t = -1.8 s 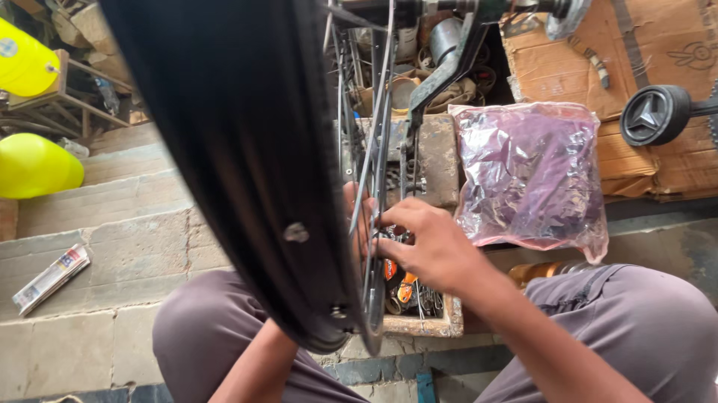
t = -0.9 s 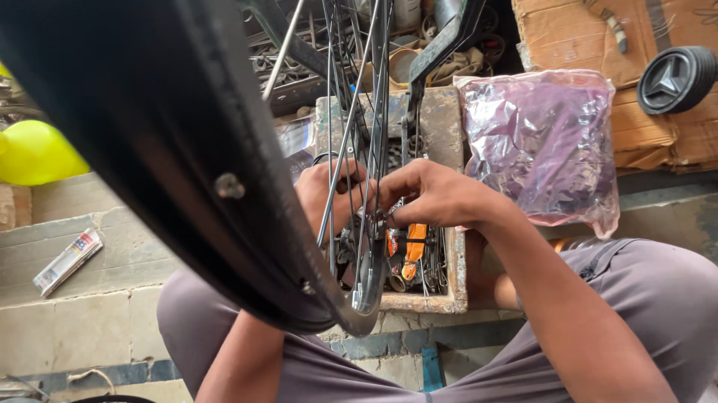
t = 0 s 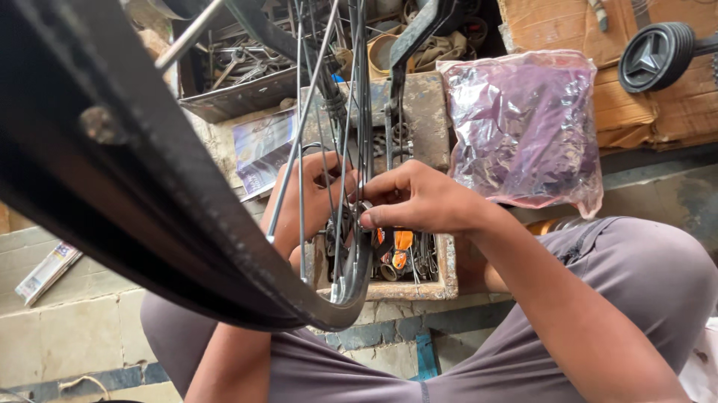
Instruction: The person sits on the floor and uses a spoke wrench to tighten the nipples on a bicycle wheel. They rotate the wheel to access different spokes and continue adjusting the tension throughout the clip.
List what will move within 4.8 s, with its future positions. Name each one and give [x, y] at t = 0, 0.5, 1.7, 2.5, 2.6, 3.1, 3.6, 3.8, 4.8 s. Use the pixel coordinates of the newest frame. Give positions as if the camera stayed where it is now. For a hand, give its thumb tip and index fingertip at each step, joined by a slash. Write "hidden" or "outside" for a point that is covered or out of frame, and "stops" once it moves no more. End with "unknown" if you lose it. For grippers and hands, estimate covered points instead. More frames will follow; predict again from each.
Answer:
round metal spoke wrench: [361, 215] [359, 203] [362, 205] [356, 216] [359, 217] [356, 222] [388, 190] [364, 201] [365, 210]
left hand: [354, 177]/[345, 177] [356, 171]/[351, 169] [356, 181]/[353, 173] [357, 187]/[355, 178] [354, 181]/[357, 174] [367, 194]/[375, 174] [369, 183]/[373, 174] [365, 174]/[363, 169] [367, 174]/[364, 167]
right hand: [363, 226]/[369, 219] [369, 208]/[359, 184] [367, 213]/[355, 196] [373, 232]/[356, 205] [373, 226]/[351, 211] [375, 225]/[359, 211] [394, 197]/[383, 177] [376, 198]/[367, 181] [374, 212]/[364, 193]

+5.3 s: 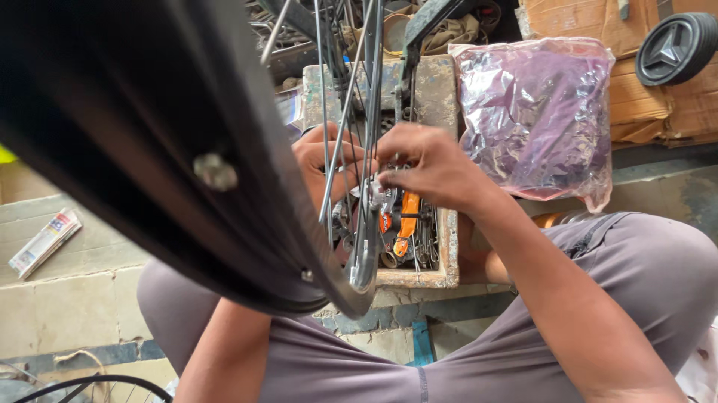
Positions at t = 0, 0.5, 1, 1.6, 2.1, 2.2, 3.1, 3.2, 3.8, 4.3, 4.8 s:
black spoked bicycle wheel: [219, 146] [215, 137] [214, 150] [222, 147] [247, 152] [241, 150] [212, 155] [213, 149] [215, 159] [219, 161] [234, 161]
round metal spoke wrench: [375, 191] [368, 193] [363, 184] hidden hidden hidden [369, 184] [374, 192] [378, 174] [376, 196] [372, 192]
left hand: [376, 171]/[369, 160] [368, 160]/[360, 151] [373, 153]/[366, 146] [350, 182]/[344, 176] [348, 186]/[342, 180] [348, 187]/[343, 181] [367, 147]/[364, 145] [362, 149]/[358, 148] [362, 154]/[357, 154] [357, 172]/[352, 171] [345, 196]/[339, 196]
right hand: [379, 183]/[376, 173] [383, 197]/[364, 187] [382, 188]/[370, 170] [378, 186]/[378, 178] [384, 184]/[391, 178] [382, 181]/[389, 179] [383, 184]/[382, 174] [385, 201]/[376, 184] [391, 176]/[380, 159] [384, 201]/[383, 189] [377, 200]/[380, 180]

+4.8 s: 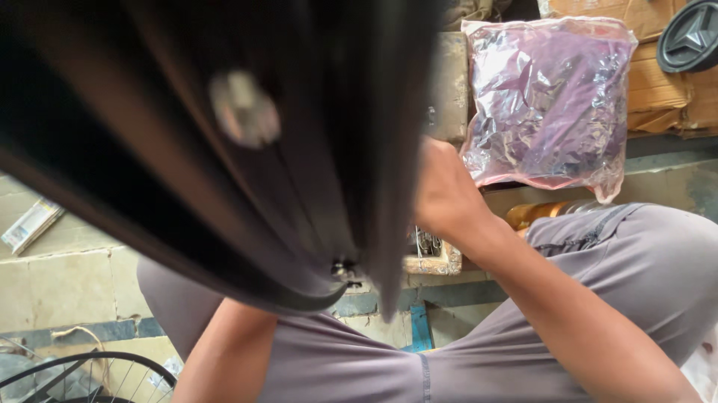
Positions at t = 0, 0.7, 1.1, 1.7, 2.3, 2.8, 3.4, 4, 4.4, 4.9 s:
black spoked bicycle wheel: [236, 140] [207, 137] [204, 120] [215, 116] [219, 117] [212, 119] [213, 103] [212, 123] [224, 105] [278, 84]
round metal spoke wrench: [378, 175] [373, 170] [372, 185] [365, 163] [371, 168] [371, 173] [370, 179] [370, 170] [371, 175] [485, 78]
left hand: [351, 180]/[344, 179] [373, 136]/[369, 138] [369, 149]/[367, 142] [366, 127]/[368, 127] [365, 126]/[364, 140] [374, 157]/[376, 145] [375, 165]/[367, 155] [370, 145]/[363, 149] [371, 151]/[358, 151] [354, 114]/[359, 156]
right hand: [383, 185]/[387, 164] [385, 163]/[399, 154] [383, 190]/[362, 170] [385, 164]/[377, 151] [383, 165]/[377, 157] [379, 168]/[384, 162] [398, 187]/[386, 166] [384, 165]/[376, 158] [377, 175]/[358, 166] [496, 73]/[496, 67]

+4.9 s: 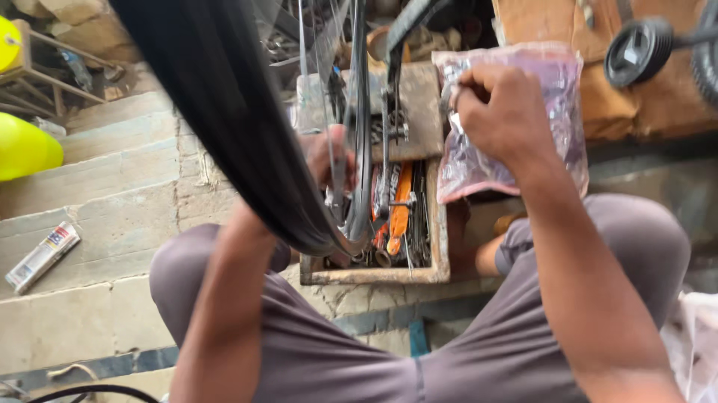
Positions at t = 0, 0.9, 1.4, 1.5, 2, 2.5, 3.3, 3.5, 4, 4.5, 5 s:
black spoked bicycle wheel: [269, 112] [347, 120] [313, 90] [297, 85] [297, 85] [297, 85] [297, 85] [297, 85] [260, 102] [240, 68] [227, 70]
round metal spoke wrench: [452, 97] [567, 46] [558, 47] [559, 47] [549, 47] [600, 28] [578, 42] [573, 45] [549, 51] [405, 118] [370, 124]
left hand: [337, 133]/[345, 172] [338, 85]/outside [309, 13]/outside [319, 172]/[315, 167] [272, 155]/[277, 153] outside outside/[662, 374] outside/[335, 260] [319, 291]/[352, 231] [310, 248]/[339, 216] [323, 116]/[336, 109]
right hand: [461, 92]/[461, 88] [573, 7]/[528, 49] [556, 4]/[525, 38] [554, 10]/[527, 36] [549, 7]/[516, 45] outside/[573, 37] [592, 30]/[569, 53] [595, 18]/[568, 39] [544, 6]/[518, 41] [381, 97]/[363, 89] [351, 102]/[348, 114]

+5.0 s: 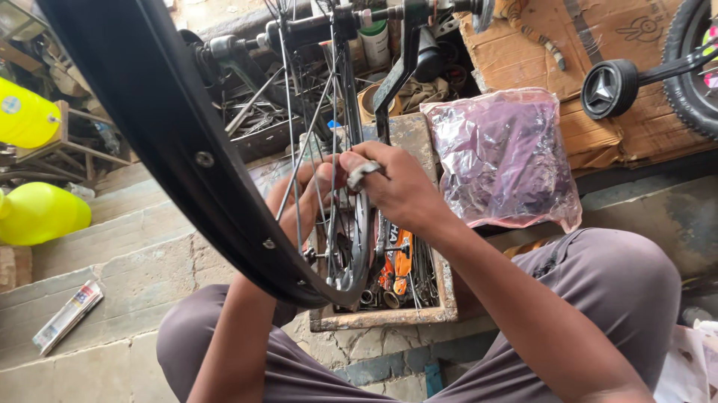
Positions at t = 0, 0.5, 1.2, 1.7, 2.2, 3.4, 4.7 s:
black spoked bicycle wheel: [236, 134] [221, 147] [225, 152] [240, 156] [247, 152] [280, 146] [296, 142]
round metal spoke wrench: [363, 174] [368, 169] [367, 167] [372, 174] [384, 182] [380, 170] [400, 149]
left hand: [321, 170]/[332, 161] [314, 167]/[328, 155] [332, 164]/[344, 161] [318, 160]/[344, 173] [317, 163]/[340, 172] [340, 166]/[355, 174] [316, 162]/[330, 155]
right hand: [344, 157]/[343, 166] [349, 158]/[353, 156] [350, 158]/[350, 153] [348, 162]/[351, 173] [352, 162]/[356, 157] [352, 158]/[350, 157] [371, 124]/[359, 136]

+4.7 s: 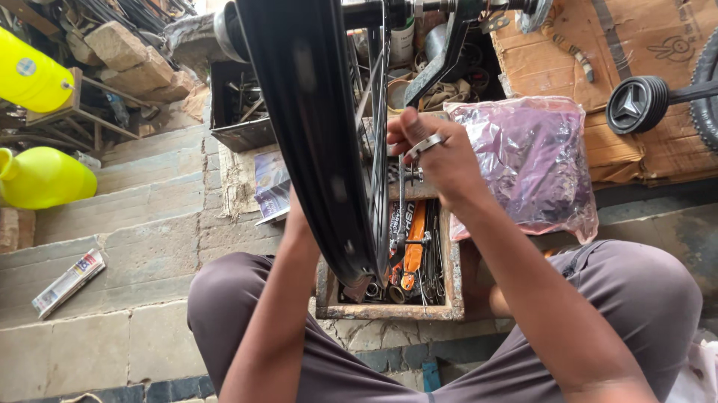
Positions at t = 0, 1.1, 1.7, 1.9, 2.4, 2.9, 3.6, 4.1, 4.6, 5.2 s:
black spoked bicycle wheel: [320, 129] [294, 119] [314, 157] [386, 147] [370, 157] [317, 161] [319, 161] [305, 166] stops
round metal spoke wrench: [424, 146] [407, 165] [430, 140] [439, 137] [451, 135] [436, 143] stops
left hand: [340, 151]/[352, 146] [352, 140]/[363, 143] [362, 151]/[373, 137] [372, 143]/[384, 145] [250, 159]/[301, 154] [355, 264]/[334, 246] [356, 265]/[334, 253] [352, 264]/[329, 248] [352, 265]/[329, 254] [355, 266]/[334, 248]
right hand: [398, 118]/[383, 129] [376, 138]/[374, 132] [399, 104]/[392, 125] [407, 102]/[403, 127] [418, 116]/[420, 125] [434, 139]/[427, 134] [431, 139]/[425, 132] stops

